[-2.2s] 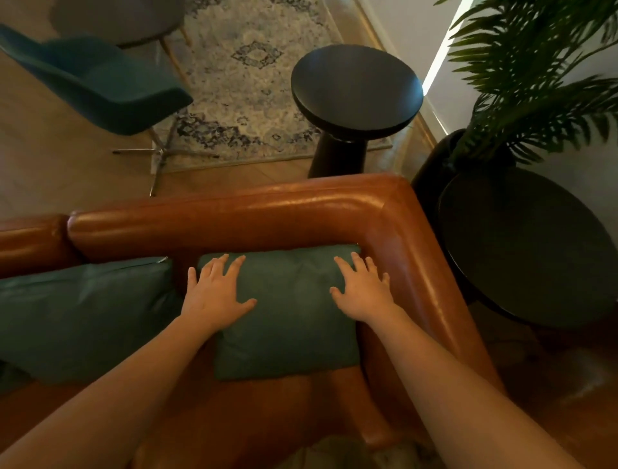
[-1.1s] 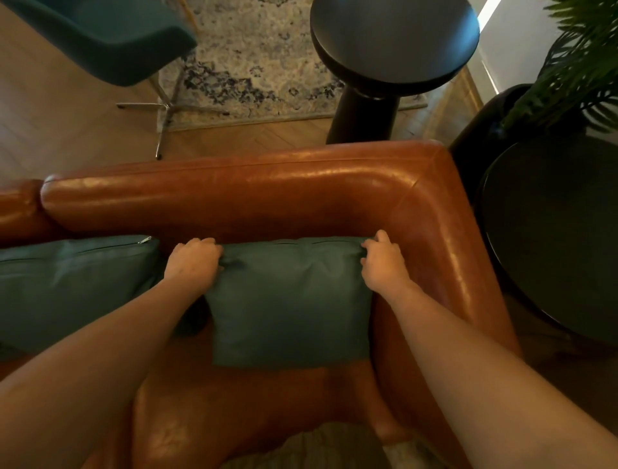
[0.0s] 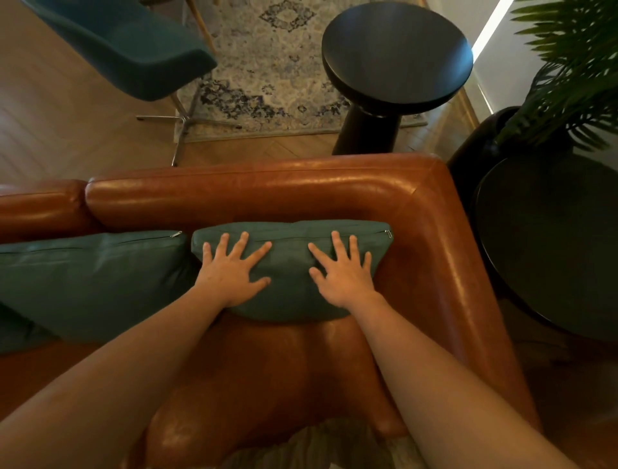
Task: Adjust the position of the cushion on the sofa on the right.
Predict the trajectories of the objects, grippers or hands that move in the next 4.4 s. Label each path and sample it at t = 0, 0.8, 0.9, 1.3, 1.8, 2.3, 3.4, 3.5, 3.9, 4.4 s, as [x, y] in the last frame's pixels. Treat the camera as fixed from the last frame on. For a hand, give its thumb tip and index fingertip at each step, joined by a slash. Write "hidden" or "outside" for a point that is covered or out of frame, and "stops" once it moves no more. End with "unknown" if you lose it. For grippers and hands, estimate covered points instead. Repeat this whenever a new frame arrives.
left hand: [272, 276]/[269, 237] [240, 252]/[221, 227] [237, 252]/[217, 230] [227, 244]/[198, 246] [228, 234]/[205, 241] [227, 229]/[211, 240] [224, 251]/[232, 257] [217, 253]/[222, 258] [234, 270]/[241, 285] [259, 257]/[237, 233]
right hand: [310, 266]/[311, 241] [365, 244]/[381, 224] [363, 242]/[383, 226] [369, 240]/[386, 230] [358, 240]/[368, 234] [361, 225]/[364, 226] [363, 255]/[350, 257] [372, 258]/[356, 256] [355, 277]/[340, 280] [319, 248]/[319, 236]

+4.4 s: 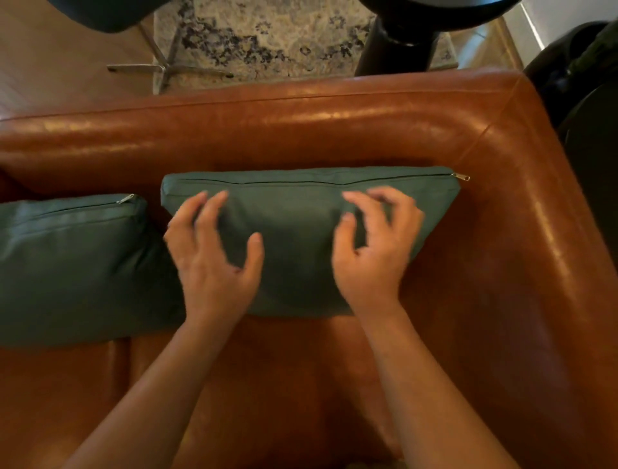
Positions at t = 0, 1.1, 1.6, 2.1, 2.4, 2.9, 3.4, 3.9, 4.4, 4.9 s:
left hand: [253, 231]/[215, 192] [219, 211]/[174, 184] [192, 215]/[187, 215] [202, 257]/[217, 260] [219, 264]/[229, 275] [221, 259]/[235, 266] [189, 238]/[186, 228] [234, 225]/[188, 167] [265, 227]/[249, 182] [236, 231]/[216, 184]
right hand: [350, 214]/[350, 195] [413, 200]/[454, 183] [404, 208]/[404, 201] [419, 244]/[406, 241] [403, 247]/[384, 251] [397, 241]/[383, 241] [422, 220]/[421, 208] [368, 210]/[419, 158] [310, 214]/[315, 176] [374, 207]/[387, 175]

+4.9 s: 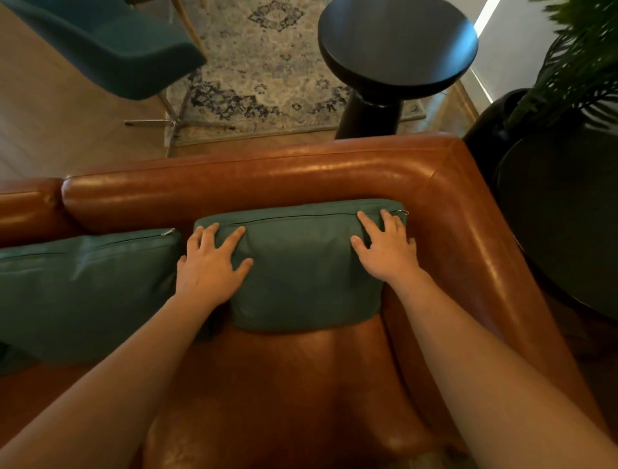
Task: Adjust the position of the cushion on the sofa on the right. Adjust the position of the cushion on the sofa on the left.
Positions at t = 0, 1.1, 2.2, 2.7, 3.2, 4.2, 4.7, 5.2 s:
left hand: [253, 254]/[237, 220] [265, 300]/[233, 238] outside unknown
right hand: [354, 234]/[363, 210] [309, 299]/[331, 243] outside unknown

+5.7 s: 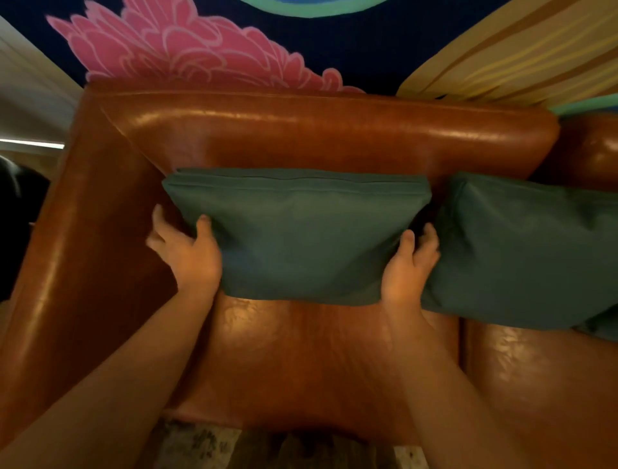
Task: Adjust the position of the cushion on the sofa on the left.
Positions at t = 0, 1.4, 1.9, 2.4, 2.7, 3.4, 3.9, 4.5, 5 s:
green zippered cushion: [301, 235] hidden hidden [295, 226] [298, 222] [295, 236] [295, 236] [289, 243] [288, 243]

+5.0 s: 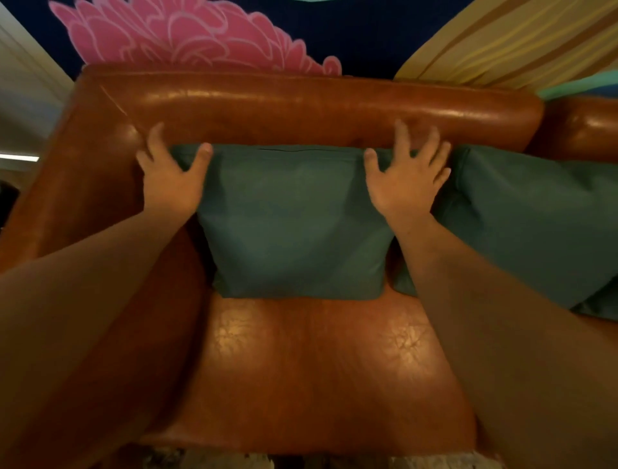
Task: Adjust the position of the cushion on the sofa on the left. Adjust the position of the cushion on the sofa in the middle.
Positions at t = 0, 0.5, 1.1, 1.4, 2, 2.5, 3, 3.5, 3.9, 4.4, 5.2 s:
left hand: [209, 147]/[161, 126] [200, 142]/[178, 144] [226, 154]/[187, 121] [252, 171]/[236, 142] [241, 171]/[230, 148] [234, 173]/[215, 147] [271, 212]/[269, 175] [312, 216]/[292, 124] [416, 279]/[393, 120] outside outside
right hand: [369, 153]/[403, 125] [379, 150]/[414, 153] [356, 164]/[383, 127] [345, 169]/[360, 148] [336, 176]/[343, 151] [362, 176]/[376, 156] [338, 198]/[343, 172] [370, 204]/[383, 148] [498, 231]/[537, 134] outside outside

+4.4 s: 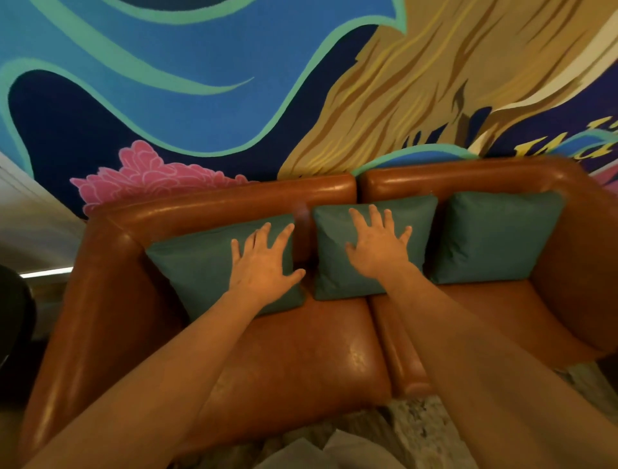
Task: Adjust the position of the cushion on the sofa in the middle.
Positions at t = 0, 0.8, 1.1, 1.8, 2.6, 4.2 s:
green zippered cushion: [371, 248] [371, 248] [371, 248] [371, 248] [372, 237] [372, 235]
left hand: [305, 266]/[289, 218] [403, 237]/[383, 200] [386, 231]/[367, 197] [350, 214]/[326, 201] [345, 219]/[326, 208] [342, 216]/[313, 202]
right hand: [348, 241]/[356, 206] [445, 226]/[442, 199] [435, 223]/[432, 200] [414, 204]/[426, 189] stops

